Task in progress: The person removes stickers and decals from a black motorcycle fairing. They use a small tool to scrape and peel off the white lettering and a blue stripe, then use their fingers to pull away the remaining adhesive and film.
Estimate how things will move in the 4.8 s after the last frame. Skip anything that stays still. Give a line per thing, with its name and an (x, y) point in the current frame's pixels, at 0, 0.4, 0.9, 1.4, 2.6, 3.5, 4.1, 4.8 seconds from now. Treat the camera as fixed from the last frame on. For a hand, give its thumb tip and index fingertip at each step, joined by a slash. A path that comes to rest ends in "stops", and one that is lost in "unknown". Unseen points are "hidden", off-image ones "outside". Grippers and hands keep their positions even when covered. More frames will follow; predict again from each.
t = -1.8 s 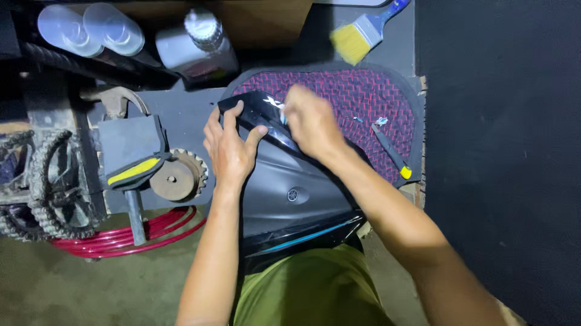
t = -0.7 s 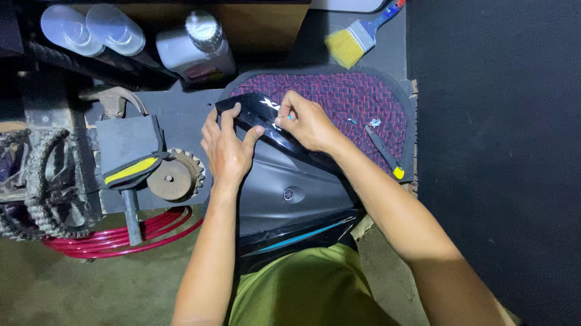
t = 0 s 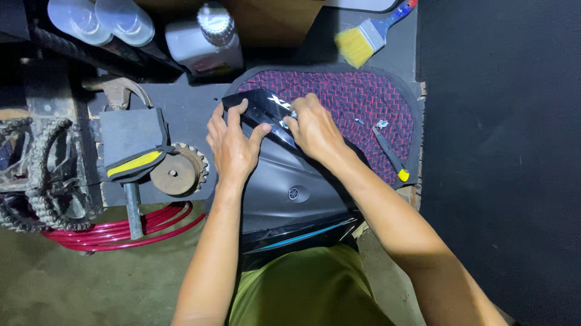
crumpled blue and white sticker strip: (290, 118) (281, 120) (290, 118) (292, 117) (289, 104) (276, 114) (283, 105) (278, 113)
right hand: (286, 119)/(292, 102) (286, 113)/(289, 111) (288, 115)/(295, 112) (285, 115)/(294, 113) (281, 104)/(288, 105) (277, 111)/(279, 105) (276, 108)/(283, 105) (271, 111)/(279, 109)

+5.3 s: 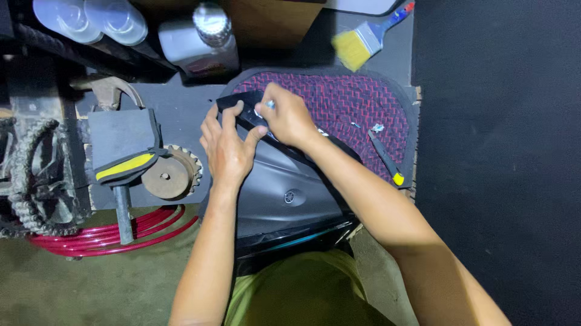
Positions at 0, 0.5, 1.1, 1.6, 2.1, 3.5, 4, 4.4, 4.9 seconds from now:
crumpled blue and white sticker strip: (267, 107) (267, 105) (258, 111) (258, 111) (258, 112) (269, 105) (265, 108) (279, 90) (278, 93)
left hand: (267, 130)/(238, 104) (266, 129)/(238, 103) (266, 127)/(239, 102) (266, 128)/(240, 101) (267, 128)/(240, 102) (268, 131)/(240, 110) (267, 131)/(241, 109) (265, 133)/(256, 112) (269, 131)/(260, 111)
right hand: (261, 104)/(270, 103) (260, 108)/(267, 102) (258, 111)/(264, 107) (259, 108)/(264, 103) (257, 110)/(264, 105) (264, 102)/(271, 101) (260, 105)/(268, 103) (275, 85)/(278, 90) (272, 87)/(274, 93)

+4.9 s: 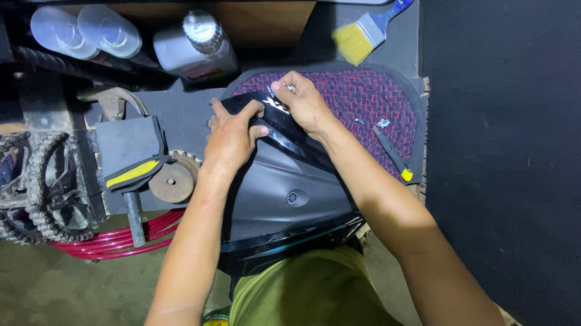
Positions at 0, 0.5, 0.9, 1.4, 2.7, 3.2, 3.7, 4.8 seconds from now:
crumpled blue and white sticker strip: (279, 90) (267, 106) (265, 102) (268, 99) (262, 106) (262, 109) (265, 101) (261, 90)
left hand: (270, 130)/(260, 109) (269, 131)/(239, 103) (264, 135)/(231, 112) (267, 135)/(230, 114) (265, 133)/(221, 107) (265, 133)/(230, 114) (265, 134)/(219, 107) (263, 133)/(218, 105)
right hand: (273, 84)/(275, 90) (263, 106)/(270, 102) (259, 102)/(265, 100) (258, 101)/(265, 101) (255, 105)/(261, 100) (258, 110)/(265, 104) (257, 99)/(267, 98) (254, 87)/(262, 88)

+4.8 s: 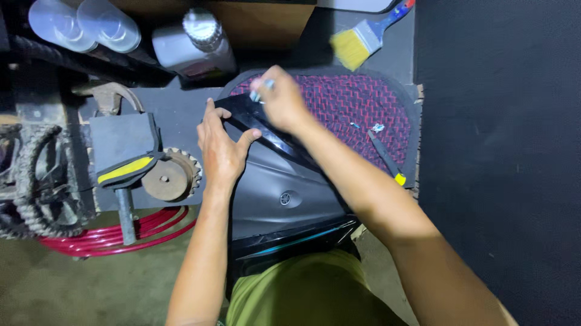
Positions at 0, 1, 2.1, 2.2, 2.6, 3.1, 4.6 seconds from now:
crumpled blue and white sticker strip: (260, 91) (263, 91) (258, 113) (264, 105) (273, 116) (282, 115) (281, 113)
left hand: (261, 134)/(216, 105) (264, 135)/(228, 114) (265, 134)/(230, 114) (264, 135)/(229, 113) (260, 133)/(256, 113) (257, 139)/(263, 124) (266, 143)/(248, 115)
right hand: (253, 88)/(260, 90) (254, 88)/(263, 89) (256, 112)/(265, 107) (260, 99)/(266, 97) (267, 117)/(276, 113) (279, 111)/(283, 112) (272, 114)/(277, 112)

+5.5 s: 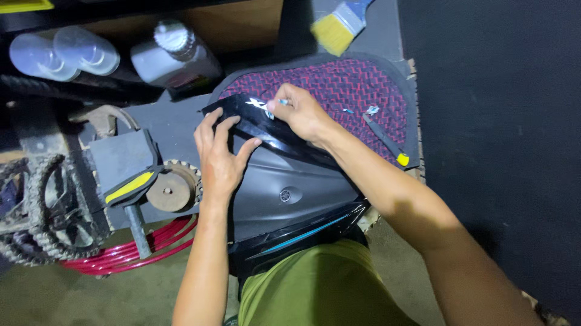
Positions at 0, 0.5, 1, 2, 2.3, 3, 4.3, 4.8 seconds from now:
black and gray Aerox motorcycle fairing: (280, 186) (279, 182) (279, 184) (277, 192) (264, 241) (256, 224) (257, 204) (253, 197)
crumpled blue and white sticker strip: (277, 107) (272, 121) (273, 123) (338, 148) (392, 211) (304, 267) (330, 231) (299, 270)
left hand: (260, 143)/(237, 119) (258, 140)/(234, 116) (258, 142)/(235, 119) (219, 143)/(195, 130) (188, 229)/(153, 212) (155, 258)/(125, 239) (164, 255)/(125, 233) (146, 242)/(122, 228)
right hand: (264, 107)/(270, 108) (264, 127)/(273, 121) (262, 127)/(271, 125) (333, 147)/(333, 149) (393, 203)/(388, 204) (292, 262)/(306, 257) (322, 224)/(333, 218) (296, 267)/(311, 259)

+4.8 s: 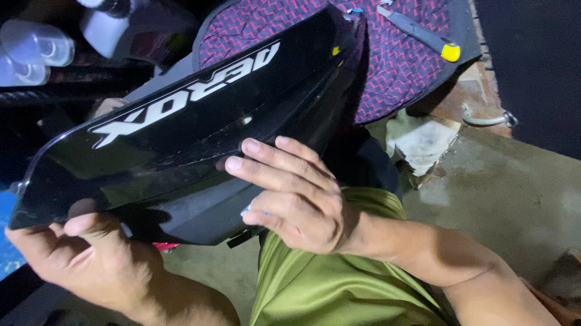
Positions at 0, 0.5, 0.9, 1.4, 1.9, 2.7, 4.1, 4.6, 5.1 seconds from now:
black and gray Aerox motorcycle fairing: (204, 145) (206, 152) (209, 160) (210, 165) (198, 157) (196, 180) hidden (177, 81) (215, 39)
crumpled blue and white sticker strip: (250, 212) (371, 73) (327, 85) (403, 46) (378, 10) outside (375, 21) hidden hidden
left hand: (70, 204)/(57, 195) (81, 223)/(63, 215) (75, 220)/(72, 220) (87, 217)/(83, 217) (82, 220)/(88, 224) (87, 237)/(68, 232) unknown
right hand: (247, 210)/(262, 198) (364, 65)/(365, 68) (331, 73)/(334, 75) (412, 40)/(395, 34) outside outside outside outside outside

